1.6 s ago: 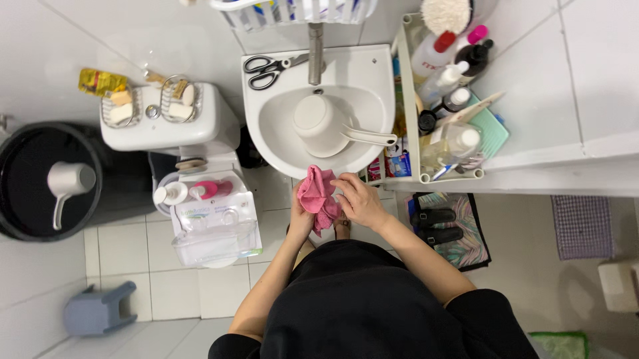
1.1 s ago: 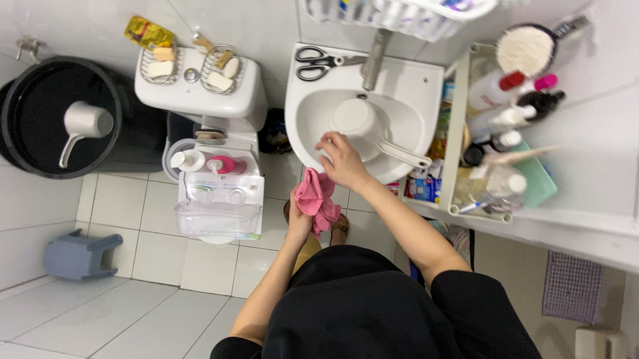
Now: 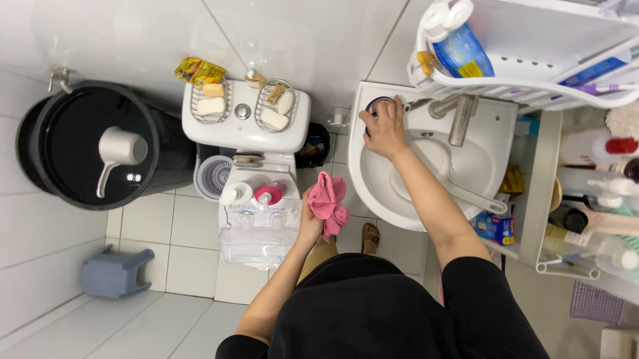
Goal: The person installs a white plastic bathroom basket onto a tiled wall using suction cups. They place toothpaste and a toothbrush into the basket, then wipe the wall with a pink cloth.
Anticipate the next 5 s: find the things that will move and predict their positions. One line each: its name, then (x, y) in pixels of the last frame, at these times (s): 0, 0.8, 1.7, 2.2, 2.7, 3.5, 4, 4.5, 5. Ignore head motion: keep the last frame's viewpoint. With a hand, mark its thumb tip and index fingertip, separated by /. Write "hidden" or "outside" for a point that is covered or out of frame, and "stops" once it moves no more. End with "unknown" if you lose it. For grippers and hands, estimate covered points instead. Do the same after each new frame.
pink cloth: (327, 201) (383, 112) (396, 231) (439, 245) (445, 264) (456, 268) (499, 293) (531, 330) (575, 349)
black-handled scissors: (387, 107) (388, 215) (501, 272) (555, 306) (573, 326) (551, 319) (581, 327) outside outside
left hand: (331, 203)/(320, 185) (375, 125)/(389, 101) (396, 235)/(393, 229) (431, 253)/(437, 238) (440, 255)/(441, 251) (457, 258)/(461, 254) (504, 302)/(498, 275) (554, 312)/(554, 306) (593, 338)/(589, 331)
right hand: (367, 131)/(362, 117) (361, 238)/(360, 242) (475, 263)/(480, 257) (541, 298)/(535, 281) (545, 312)/(537, 294) (496, 302)/(503, 290) (536, 305)/(536, 306) (563, 351)/(567, 352) outside/(604, 353)

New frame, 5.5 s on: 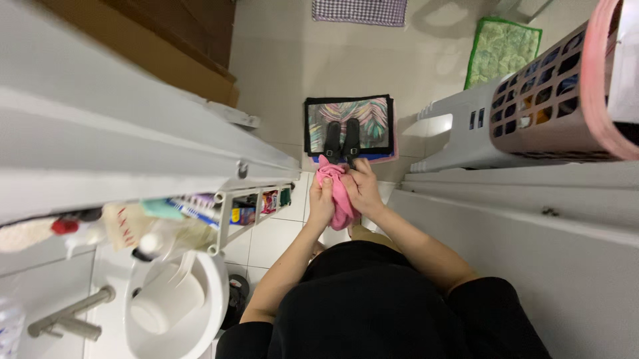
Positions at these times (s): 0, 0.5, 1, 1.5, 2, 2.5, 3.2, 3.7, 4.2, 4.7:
pink cloth: (337, 193) (324, 204) (378, 227) (388, 225) (384, 234) (352, 244) (300, 319) outside outside outside
black-handled scissors: (352, 164) (362, 168) (419, 262) (385, 272) (386, 295) (403, 319) (403, 269) (328, 295) (273, 314) (210, 306)
white suction basket on cardboard backing: (626, 70) (626, 70) (626, 70) (626, 70) (467, 241) (460, 176) (355, 239) (311, 310) outside outside
left hand: (328, 178)/(336, 171) (311, 177)/(321, 183) (401, 202)/(416, 188) (413, 197)/(416, 204) (412, 204)/(414, 210) (352, 203)/(358, 209) (289, 292)/(295, 291) (252, 351)/(256, 348) outside outside
right hand: (344, 178)/(345, 177) (359, 158)/(363, 147) (437, 253)/(465, 236) (413, 262)/(426, 249) (402, 283)/(426, 271) (417, 303)/(430, 277) (414, 231)/(402, 213) (320, 269)/(312, 261) (248, 315)/(250, 309) (205, 322)/(206, 318)

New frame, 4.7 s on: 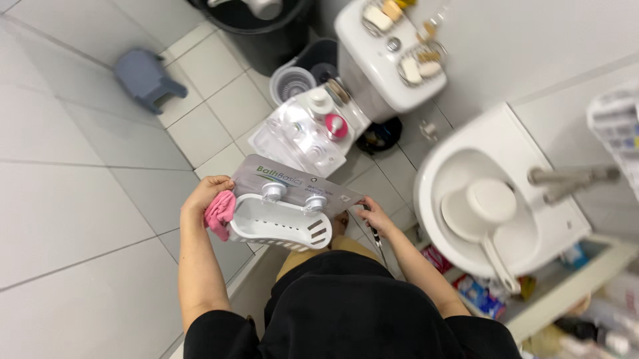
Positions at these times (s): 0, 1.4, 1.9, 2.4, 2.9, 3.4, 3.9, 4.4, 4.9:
pink cloth: (220, 212) (128, 64) (135, 64) (103, 26) outside outside outside outside outside
black-handled scissors: (374, 234) (236, 56) (243, 47) (194, 5) outside outside outside outside outside
white suction basket on cardboard backing: (285, 207) (171, 28) (176, 23) outside outside outside outside outside outside
left hand: (233, 183)/(236, 186) (141, 31)/(148, 37) (147, 32)/(152, 37) outside/(118, 0) outside outside outside outside outside
right hand: (357, 211)/(356, 202) (246, 57)/(247, 61) (253, 46)/(254, 50) (214, 6)/(215, 11) outside outside outside outside outside

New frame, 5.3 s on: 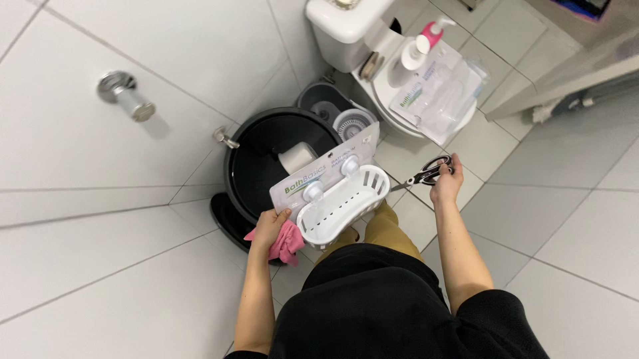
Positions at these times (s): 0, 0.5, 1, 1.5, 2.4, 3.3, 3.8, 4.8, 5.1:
pink cloth: (285, 242) (327, 222) (361, 205) (376, 205) (364, 284) (359, 268) (382, 286) (388, 306) (385, 301)
black-handled scissors: (425, 176) (490, 123) (477, 36) (451, 34) (396, 43) stops
white suction basket on cardboard backing: (334, 192) (379, 169) (396, 148) (403, 153) (345, 222) (324, 241) (344, 253) (358, 252) (357, 249)
round black bucket lid: (230, 223) (230, 223) (230, 223) (230, 223) (230, 223) (235, 186) (261, 197) (288, 124) (284, 120)
left hand: (289, 210)/(287, 214) (328, 189)/(328, 198) (356, 174)/(359, 183) (371, 179)/(371, 191) (341, 265)/(349, 276) (337, 270)/(349, 275) (355, 285)/(369, 293) (358, 294)/(369, 303) (357, 289)/(368, 300)
right hand: (443, 161)/(453, 150) (478, 133)/(488, 122) (450, 86)/(443, 78) (430, 85)/(425, 79) (342, 146)/(341, 147) (248, 199)/(252, 196) (267, 186)/(261, 185) (351, 101)/(352, 101) (347, 103)/(352, 98)

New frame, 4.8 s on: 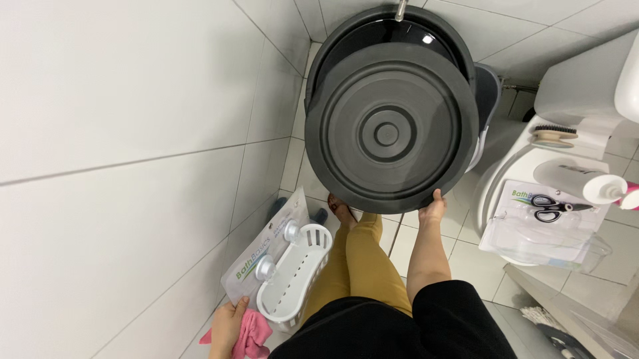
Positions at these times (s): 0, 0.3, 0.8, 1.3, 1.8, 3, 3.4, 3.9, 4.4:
pink cloth: (252, 335) (255, 329) (250, 329) (283, 246) (318, 186) outside outside hidden hidden
white suction basket on cardboard backing: (285, 267) (288, 263) (289, 256) (339, 177) (393, 133) outside stops
round black bucket lid: (388, 130) (390, 122) (380, 111) hidden hidden hidden hidden hidden hidden
left hand: (245, 298)/(241, 311) (249, 293)/(244, 309) (244, 292)/(243, 307) (280, 209)/(284, 209) (327, 153)/(332, 157) outside outside/(457, 4) outside/(400, 15) (396, 11)/(406, 31)
right hand: (440, 185)/(438, 183) (435, 181)/(441, 181) (410, 171)/(437, 174) (410, 171)/(399, 169) (440, 145)/(443, 144) (467, 14)/outside unknown

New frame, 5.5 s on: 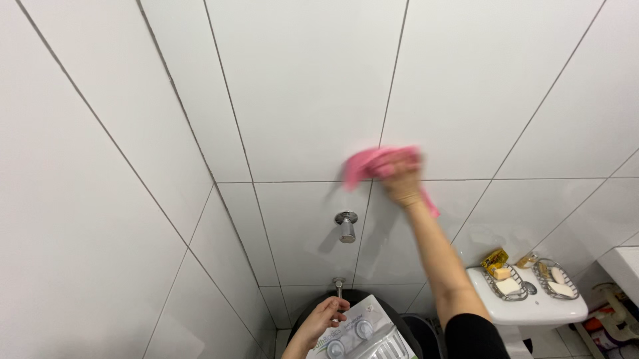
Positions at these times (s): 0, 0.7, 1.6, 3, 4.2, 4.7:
pink cloth: (379, 165) (252, 152) (517, 94) (443, 190) (393, 285) (365, 289)
left hand: (336, 298)/(347, 306) (326, 297)/(338, 304) (344, 305)/(352, 316) (347, 321)/(356, 332) (387, 281)/(375, 261) (356, 257)/(360, 255)
right hand: (386, 167)/(380, 156) (257, 162)/(242, 151) (497, 114)/(523, 93) (437, 187)/(462, 176) (401, 276)/(392, 255) (416, 291)/(426, 268)

